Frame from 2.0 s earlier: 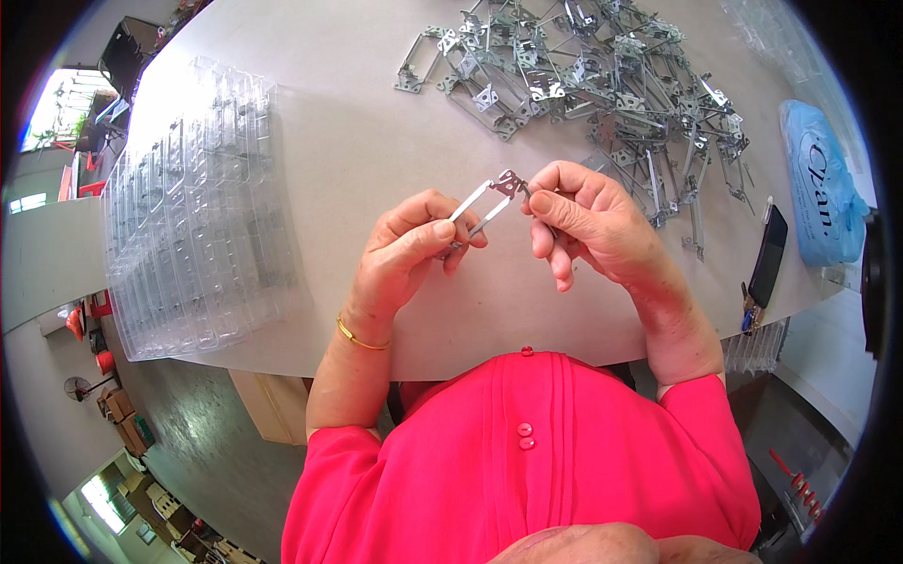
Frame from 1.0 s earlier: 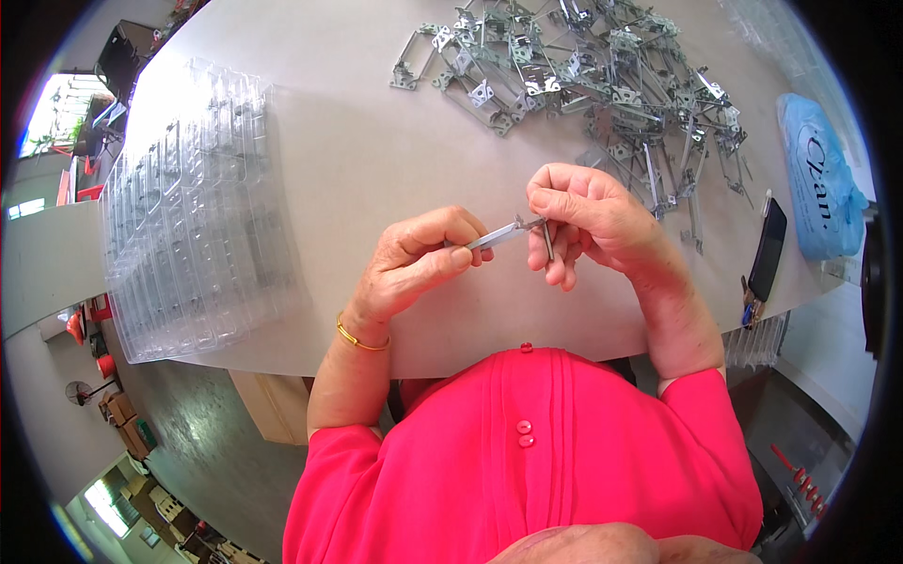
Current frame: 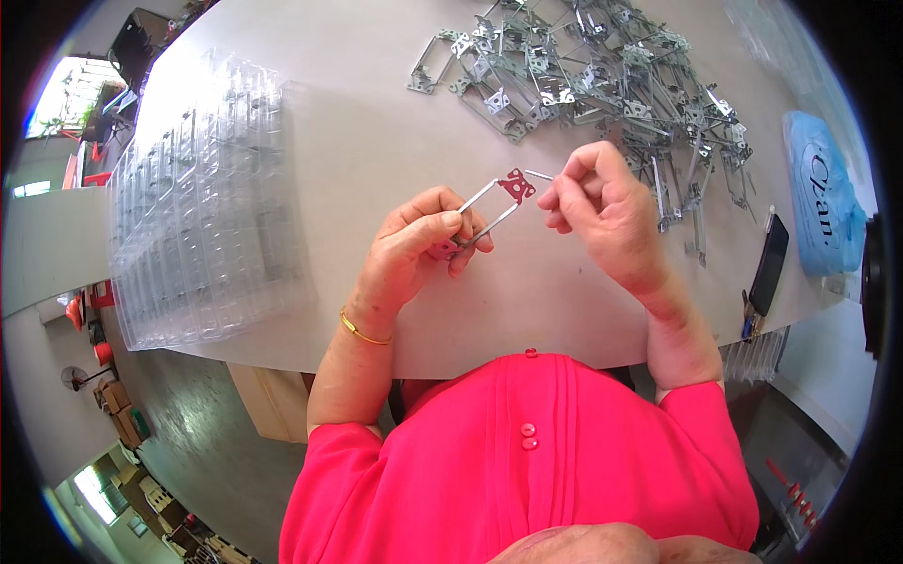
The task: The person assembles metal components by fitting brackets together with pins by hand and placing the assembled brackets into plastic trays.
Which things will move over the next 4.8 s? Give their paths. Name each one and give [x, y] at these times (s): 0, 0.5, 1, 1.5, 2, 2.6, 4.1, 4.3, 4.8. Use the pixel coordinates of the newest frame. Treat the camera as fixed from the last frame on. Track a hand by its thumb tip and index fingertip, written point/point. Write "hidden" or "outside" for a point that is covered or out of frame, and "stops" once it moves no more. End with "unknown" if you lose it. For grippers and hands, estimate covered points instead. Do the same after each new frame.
rectangular metal bracket: [484, 213] [474, 200] [494, 211] [497, 212] [495, 219] [500, 240] [485, 229] [489, 230] [495, 226]
thin metal rod tool: [545, 178] [544, 188] [546, 209] [546, 212] [568, 188] [527, 222] [522, 211] stops
left hand: [455, 213]/[464, 236] [441, 202]/[453, 220] [468, 219]/[482, 231] [476, 229]/[485, 240] [472, 234]/[485, 243] [480, 244]/[490, 233] [469, 228]/[509, 217] [477, 231]/[512, 225] [485, 239]/[500, 222]
right hand: [562, 181]/[566, 179] [561, 203]/[565, 195] [548, 216]/[553, 212] [549, 209]/[542, 214] [575, 190]/[571, 209] [533, 228]/[536, 217] [541, 218]/[535, 228] stops

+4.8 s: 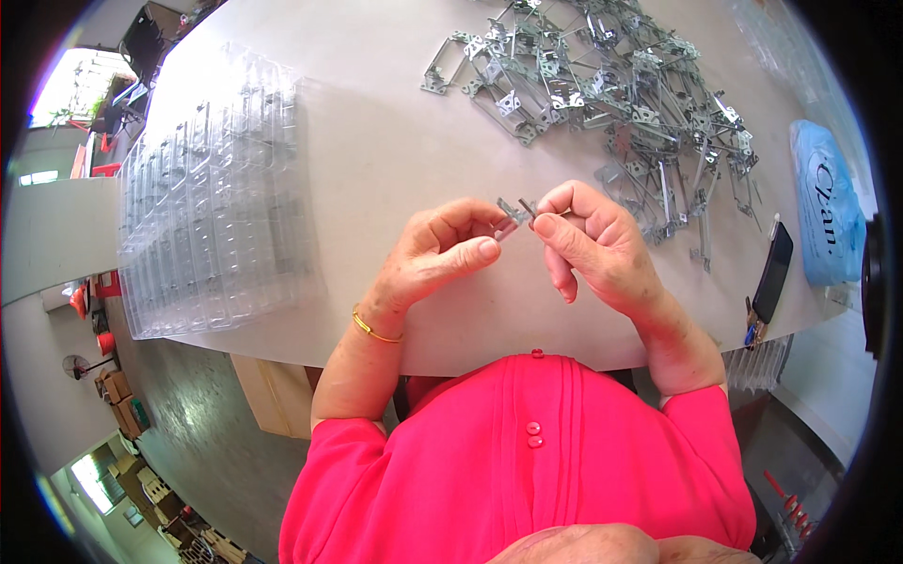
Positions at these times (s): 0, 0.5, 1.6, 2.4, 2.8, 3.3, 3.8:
rectangular metal bracket: [504, 227] [511, 243] [483, 226] [487, 223] [502, 239] [515, 271] [488, 229]
thin metal rod tool: [533, 214] [542, 228] [573, 209] [542, 229] [545, 227] [558, 236] [553, 202]
left hand: [493, 239]/[509, 224] [511, 262]/[516, 237] [461, 209]/[511, 231] [473, 218]/[508, 220] [493, 245]/[514, 239] [508, 273]/[518, 263] [466, 216]/[510, 225]
right hand: [545, 221]/[539, 227] [548, 222]/[543, 234] [582, 180]/[569, 199] [547, 216]/[533, 226] [553, 203]/[536, 223] [555, 203]/[556, 223] [574, 208]/[578, 200]

